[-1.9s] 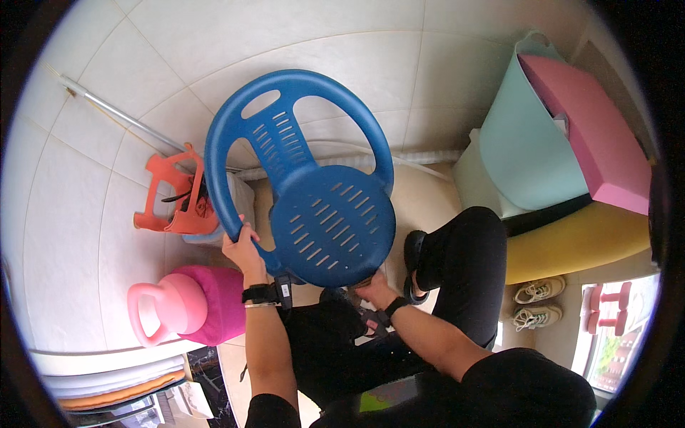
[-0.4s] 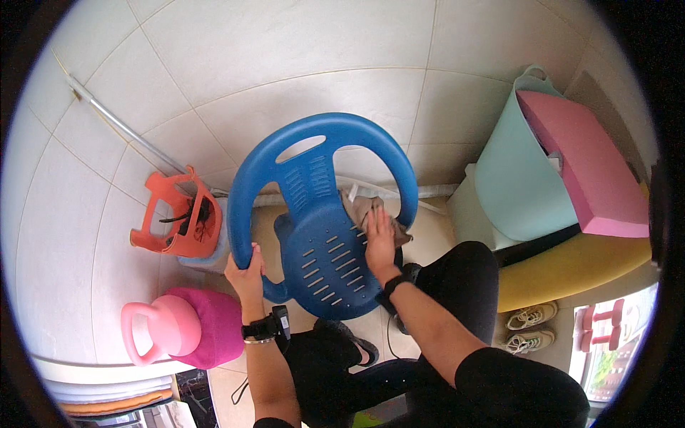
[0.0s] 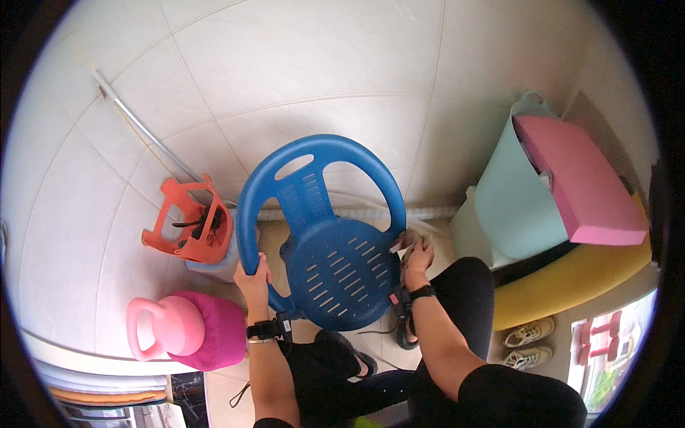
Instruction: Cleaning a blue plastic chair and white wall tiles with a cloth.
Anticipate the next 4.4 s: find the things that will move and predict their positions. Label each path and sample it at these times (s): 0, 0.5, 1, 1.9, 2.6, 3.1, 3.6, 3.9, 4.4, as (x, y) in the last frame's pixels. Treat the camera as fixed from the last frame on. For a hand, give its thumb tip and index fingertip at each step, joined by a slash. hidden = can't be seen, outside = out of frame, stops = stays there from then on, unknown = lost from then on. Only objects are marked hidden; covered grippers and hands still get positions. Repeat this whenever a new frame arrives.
blue plastic chair: (324, 235) (331, 230) (329, 228) (327, 225) (323, 225) (322, 222) (321, 221) (325, 227) (324, 227)
brown-grey cleaning cloth: (411, 244) (322, 136) (388, 170) (396, 226) (395, 212) (286, 146) (332, 142) (273, 217) (291, 255)
left hand: (263, 254)/(261, 254) (272, 250)/(270, 249) (269, 251)/(267, 249) (268, 251)/(266, 250) (278, 250)/(274, 247) (271, 242)/(282, 244) (264, 241)/(283, 238) (259, 253)/(279, 243) (247, 246)/(272, 225)
right hand: (417, 237)/(419, 232) (336, 147)/(318, 123) (382, 181)/(390, 156) (392, 213)/(409, 197) (383, 220)/(394, 195) (279, 172)/(269, 136) (315, 159)/(325, 124) (287, 260)/(256, 241) (308, 288)/(287, 257)

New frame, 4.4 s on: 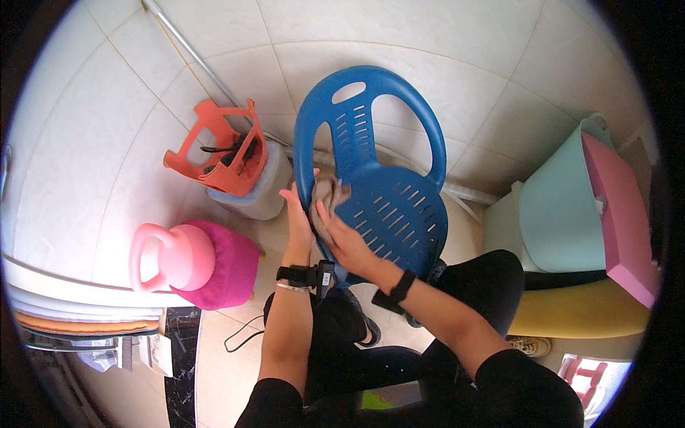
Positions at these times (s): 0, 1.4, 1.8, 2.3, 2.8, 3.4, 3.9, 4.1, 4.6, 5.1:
blue plastic chair: (370, 180) (353, 160) (326, 173) (323, 177) (322, 177) (315, 181) (311, 183) (303, 182) (311, 188) (315, 187)
brown-grey cleaning cloth: (326, 203) (455, 213) (543, 62) (418, 26) hidden (488, 75) (566, 38) (512, 123) (590, 79) (540, 121)
left hand: (280, 185)/(311, 167) (279, 182)/(274, 175) (255, 190)/(253, 184) (248, 197)/(240, 194) (257, 198)/(252, 202) (247, 203)/(248, 205) (245, 202)/(244, 204) (236, 203)/(233, 203) (242, 207)/(241, 210) (245, 202)/(240, 206)
right hand: (336, 243)/(322, 205) (462, 194)/(462, 185) (546, 46)/(570, 34) (401, 59)/(389, 48) unknown

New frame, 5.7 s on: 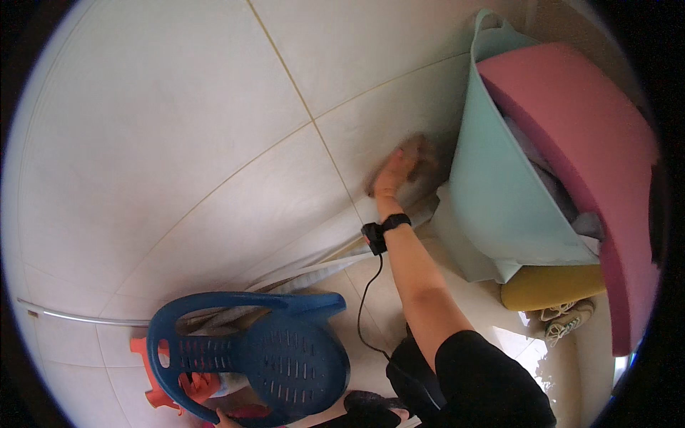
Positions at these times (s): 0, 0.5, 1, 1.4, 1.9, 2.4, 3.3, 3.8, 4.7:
blue plastic chair: (248, 355) (252, 362) (255, 362) (248, 363) (247, 362) (250, 356) (251, 355) (252, 356) (237, 370)
brown-grey cleaning cloth: (407, 163) (421, 161) (363, 235) (374, 167) (366, 198) (333, 224) (344, 236) (349, 66) (315, 246)
right hand: (385, 162)/(393, 154) (417, 142)/(427, 137) (344, 243)/(354, 228) (384, 133)/(382, 123) (333, 209)/(353, 189) (350, 193)/(343, 194) (340, 244)/(336, 242) (330, 55)/(349, 12) (339, 237)/(355, 217)

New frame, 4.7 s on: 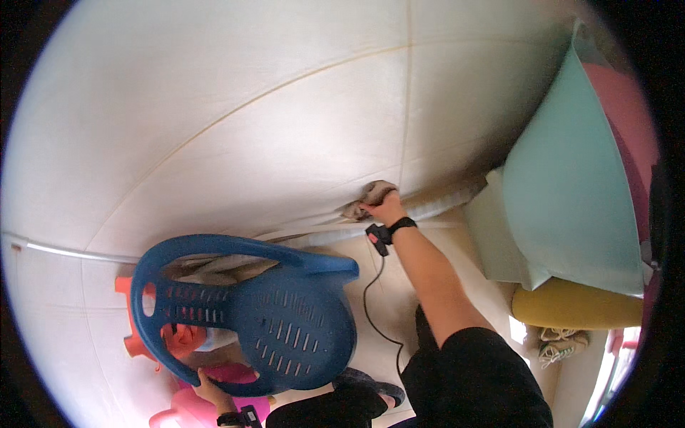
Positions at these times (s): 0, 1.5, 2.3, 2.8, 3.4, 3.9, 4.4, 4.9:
blue plastic chair: (244, 312) (263, 297) (260, 294) (265, 285) (250, 286) (256, 272) (261, 282) (271, 294)
brown-grey cleaning cloth: (369, 200) outside hidden hidden hidden hidden hidden hidden
left hand: (216, 351)/(213, 348) (221, 345)/(218, 347) (216, 342)/(211, 341) (217, 337)/(211, 337) (219, 340)/(221, 340) (220, 342)/(222, 344) (223, 344)/(224, 344) (221, 348)/(224, 350)
right hand: (399, 198)/(419, 183) (134, 16)/(100, 5) unknown

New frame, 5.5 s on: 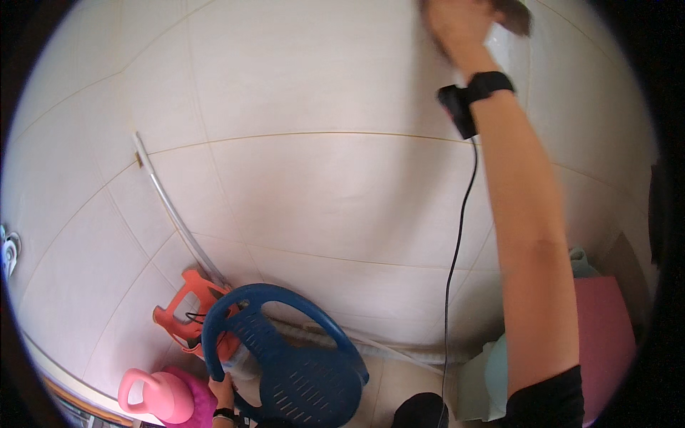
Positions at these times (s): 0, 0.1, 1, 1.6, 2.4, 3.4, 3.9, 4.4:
blue plastic chair: (283, 358) (284, 358) (291, 359) (319, 354) (376, 358) (354, 366) (347, 362) (347, 362)
brown-grey cleaning cloth: (482, 15) (348, 19) (431, 260) (449, 365) (424, 422) (292, 234) (243, 226) (263, 285)
left hand: (227, 369)/(221, 370) (228, 369)/(222, 370) (235, 368)/(238, 373) (260, 353)/(264, 358) (316, 336)/(315, 337) (277, 396)/(273, 374) (275, 391)/(274, 378) (273, 384)/(271, 375)
right hand: (454, 2)/outside (335, 42)/(335, 17) (439, 275)/(423, 266) (466, 378)/(444, 358) outside/(416, 415) (284, 220)/(267, 193) (242, 250)/(244, 240) (265, 285)/(264, 280)

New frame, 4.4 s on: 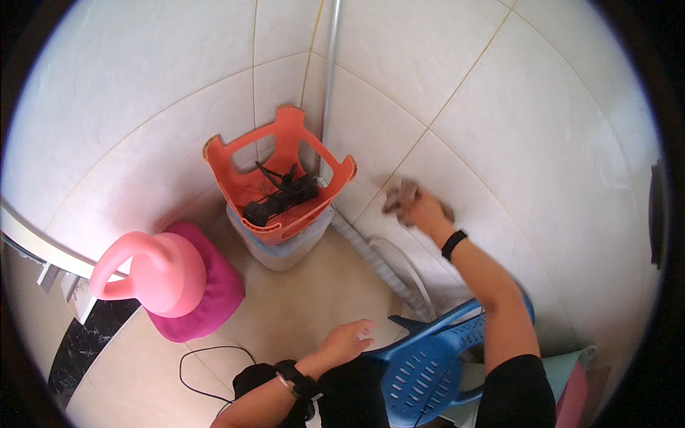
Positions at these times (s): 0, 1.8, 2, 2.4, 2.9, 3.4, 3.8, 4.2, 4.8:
brown-grey cleaning cloth: (409, 202) (415, 242) (438, 264) (394, 240) (448, 267) (541, 91) (479, 251) (632, 163) (558, 152)
left hand: (370, 339)/(372, 324) (391, 333)/(392, 317) (377, 334)/(377, 319) (374, 337)/(374, 321) (380, 332)/(381, 318) (367, 320)/(366, 308) (355, 318)/(353, 307) (337, 317)/(336, 305) (329, 319)/(328, 308)
right hand: (414, 205)/(412, 197) (449, 252)/(436, 249) (434, 258)/(430, 258) (394, 232)/(387, 238) (450, 272)/(449, 267) (522, 121)/(511, 93) (486, 256)/(483, 250) (606, 156)/(620, 135) (560, 173)/(560, 156)

